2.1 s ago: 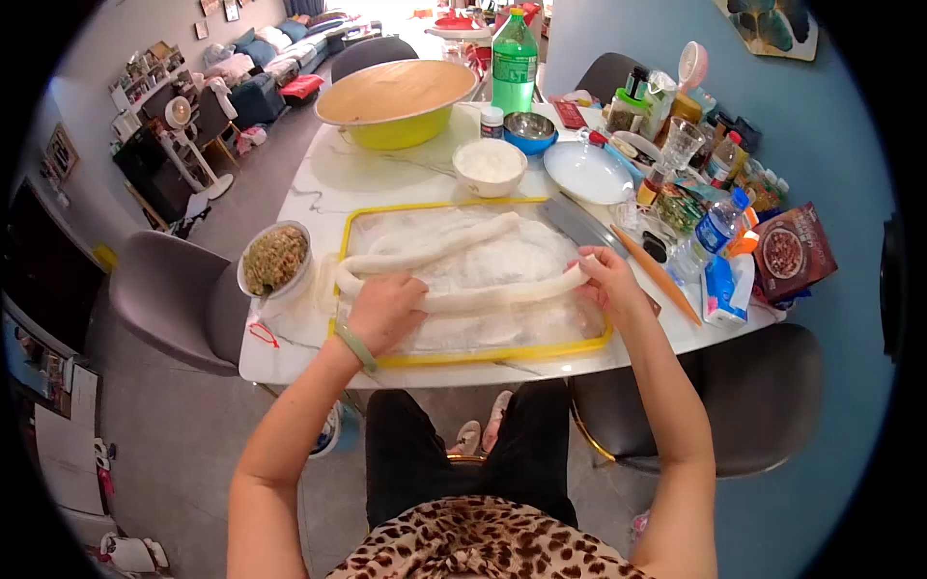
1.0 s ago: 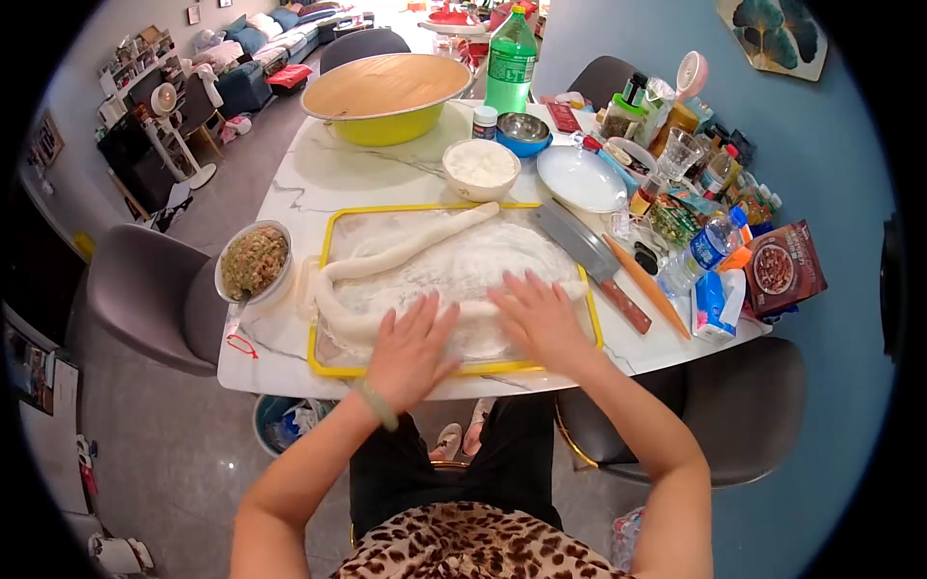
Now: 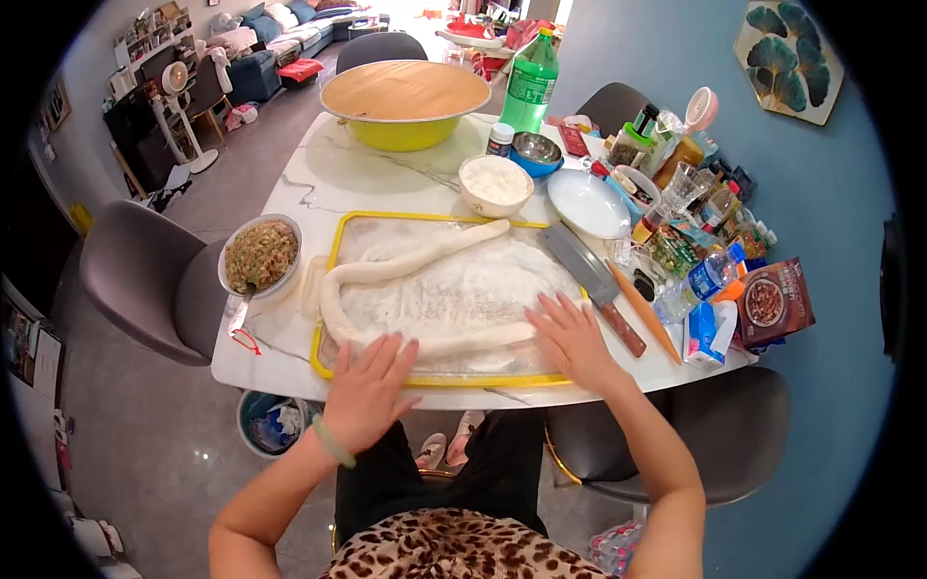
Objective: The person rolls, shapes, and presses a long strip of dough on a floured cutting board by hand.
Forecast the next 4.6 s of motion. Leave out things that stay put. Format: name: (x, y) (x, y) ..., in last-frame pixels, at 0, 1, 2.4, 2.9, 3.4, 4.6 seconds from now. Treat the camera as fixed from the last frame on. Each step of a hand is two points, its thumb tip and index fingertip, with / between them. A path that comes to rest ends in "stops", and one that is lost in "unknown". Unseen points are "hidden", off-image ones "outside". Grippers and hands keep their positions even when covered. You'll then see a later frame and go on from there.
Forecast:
long rope of white dough: (336, 320) (339, 321) (332, 306) (338, 324) (338, 323) (475, 311)
left hand: (401, 380)/(397, 323) (434, 342)/(419, 296) (410, 323)/(392, 273) (451, 382)/(448, 323) (440, 376)/(433, 318) (421, 207)/(429, 193)
right hand: (528, 321)/(517, 291) (426, 286)/(420, 264) (466, 254)/(463, 230) (505, 334)/(492, 304) (521, 329)/(509, 299) (535, 192)/(529, 197)

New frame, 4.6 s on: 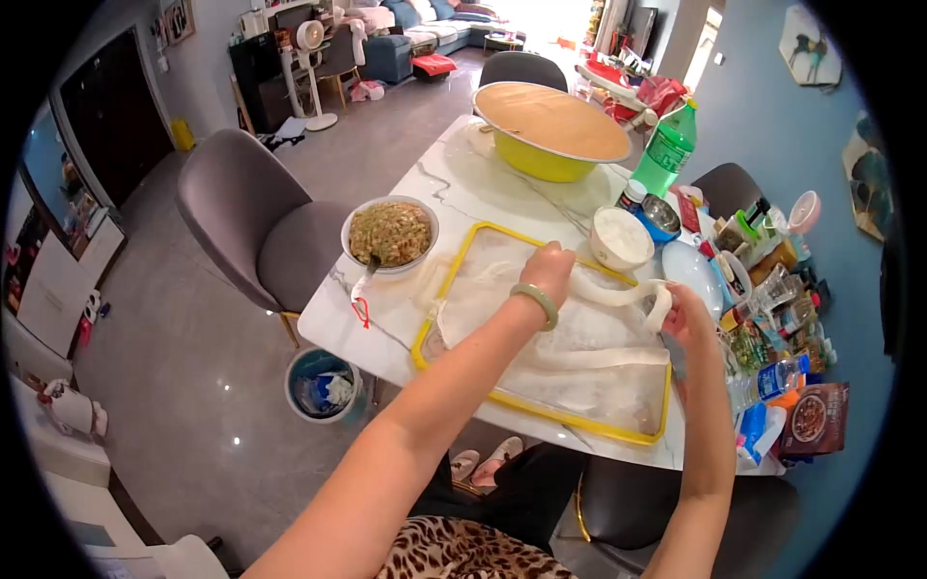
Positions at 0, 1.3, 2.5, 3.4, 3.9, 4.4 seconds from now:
long rope of white dough: (558, 356) (463, 328) (471, 312) (479, 305) (477, 321) (487, 314)
left hand: (541, 244)/(551, 234) (532, 386)/(554, 347) (538, 341)/(542, 297) (525, 351)/(530, 303) (522, 404)/(538, 352) (517, 395)/(535, 347)
right hand: (643, 263)/(635, 265) (581, 308)/(578, 301) (591, 331)/(597, 307) (607, 342)/(613, 318) (542, 379)/(547, 347) (548, 391)/(547, 357)

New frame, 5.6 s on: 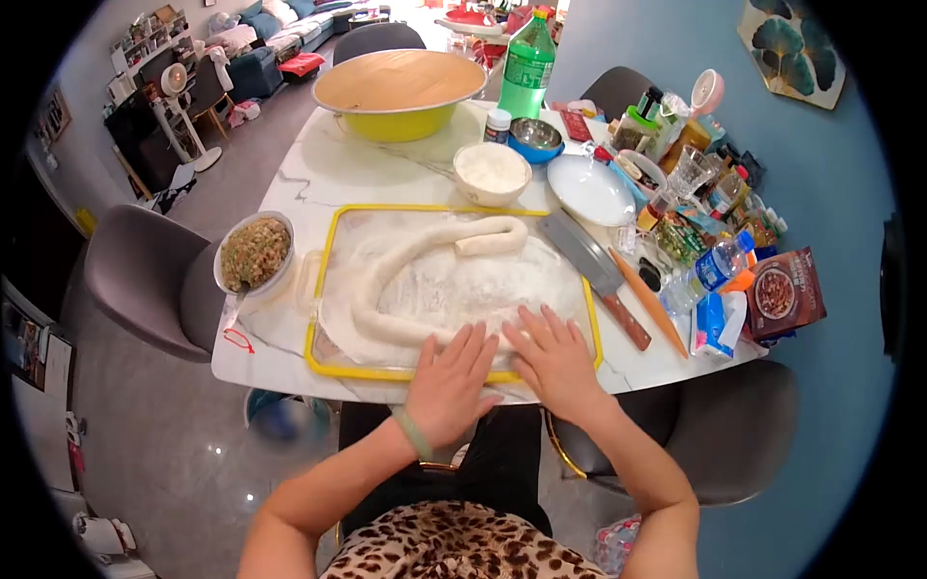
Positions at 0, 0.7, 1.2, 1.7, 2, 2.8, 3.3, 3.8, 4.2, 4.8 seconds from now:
long rope of white dough: (366, 295) (371, 285) (369, 289) (372, 288) (369, 283) (379, 275) (382, 268) (391, 264) stops
left hand: (484, 369)/(474, 310) (479, 301)/(463, 251) (478, 336)/(473, 284) (471, 312)/(467, 263) (436, 296)/(420, 252) (425, 326)/(429, 275) (420, 319)/(419, 265) (418, 317)/(414, 266) (415, 336)/(419, 284) unknown
right hand: (504, 340)/(496, 304) (506, 262)/(506, 236) (503, 300)/(500, 271) (500, 286)/(503, 251) (457, 260)/(455, 226) (494, 293)/(493, 262) (496, 289)/(493, 259) (496, 276)/(496, 251) (502, 297)/(499, 269) (505, 279)/(499, 252)

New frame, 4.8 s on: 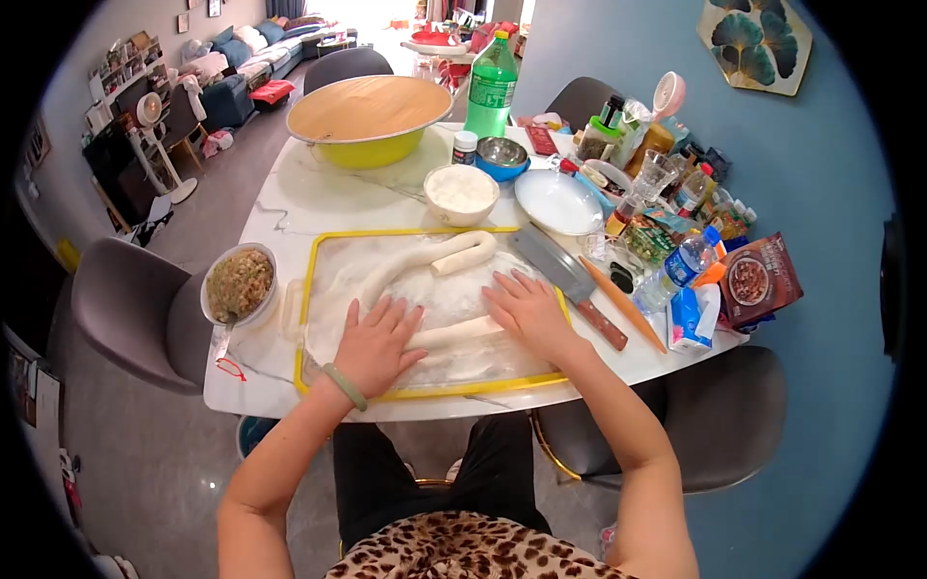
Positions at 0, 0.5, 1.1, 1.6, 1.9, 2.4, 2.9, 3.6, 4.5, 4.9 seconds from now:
long rope of white dough: (371, 288) (363, 306) stops
right hand: (482, 292)/(474, 268) (455, 276)/(455, 247) (476, 285)/(469, 257) (486, 275)/(487, 247) (507, 322)/(501, 289) (513, 329)/(509, 295) (506, 315)/(502, 282) (482, 275)/(481, 247) (497, 303)/(496, 272) (495, 301)/(492, 272)

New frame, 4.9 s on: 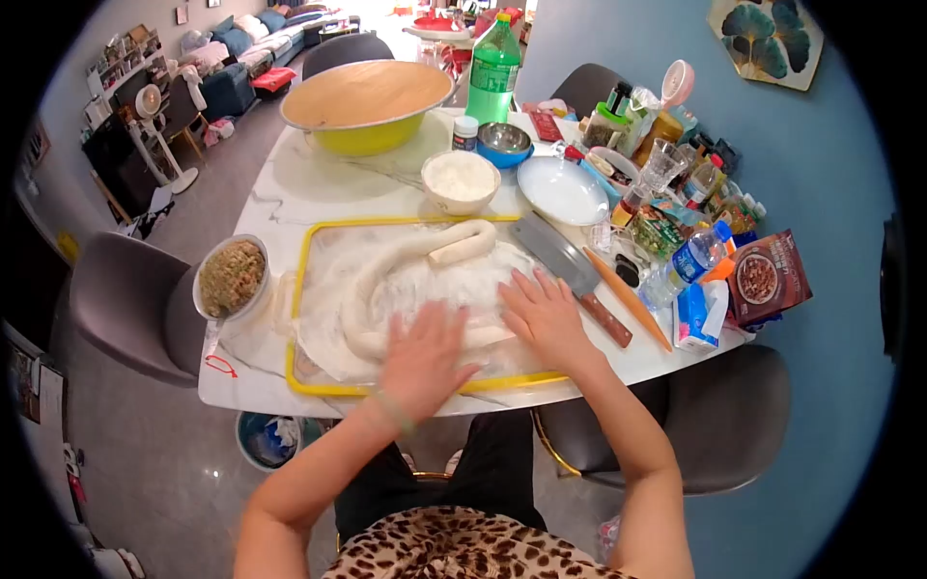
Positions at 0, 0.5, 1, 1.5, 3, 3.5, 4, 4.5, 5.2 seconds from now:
long rope of white dough: (356, 297) (357, 302) (356, 299) (357, 300) (438, 334) (477, 343) (445, 342) (406, 332) (461, 331)
left hand: (456, 342)/(439, 286) (499, 338)/(479, 290) (486, 346)/(479, 295) (475, 360)/(477, 304) (305, 169)/(292, 182) (414, 338)/(423, 301) (346, 352)/(344, 328) (479, 273)/(440, 237) unknown
right hand: (494, 295)/(491, 264) (493, 294)/(490, 265) (491, 298)/(489, 269) (523, 334)/(519, 303) (531, 300)/(518, 290) (533, 318)/(516, 307) (499, 325)/(481, 299) (445, 283)/(440, 245) (465, 302)/(450, 277)

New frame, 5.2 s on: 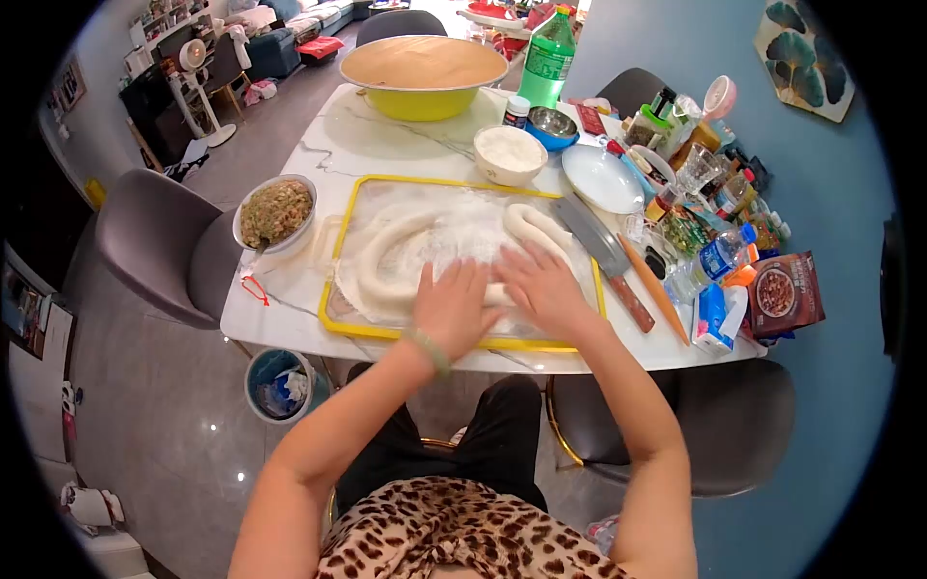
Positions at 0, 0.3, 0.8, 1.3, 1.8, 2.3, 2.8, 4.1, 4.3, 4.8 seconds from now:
long rope of white dough: (494, 294) (499, 294) (504, 306) (437, 302) (477, 300) (479, 287) (517, 302) (460, 284) (461, 286) (464, 276)
right hand: (501, 266)/(490, 240) (512, 269)/(500, 244) (542, 292)/(540, 273) (468, 278)/(463, 243) (476, 291)/(471, 260) (483, 256)/(482, 228) (430, 298)/(429, 263) (416, 203)/(408, 168) (405, 209)/(394, 197) (463, 210)/(459, 189)

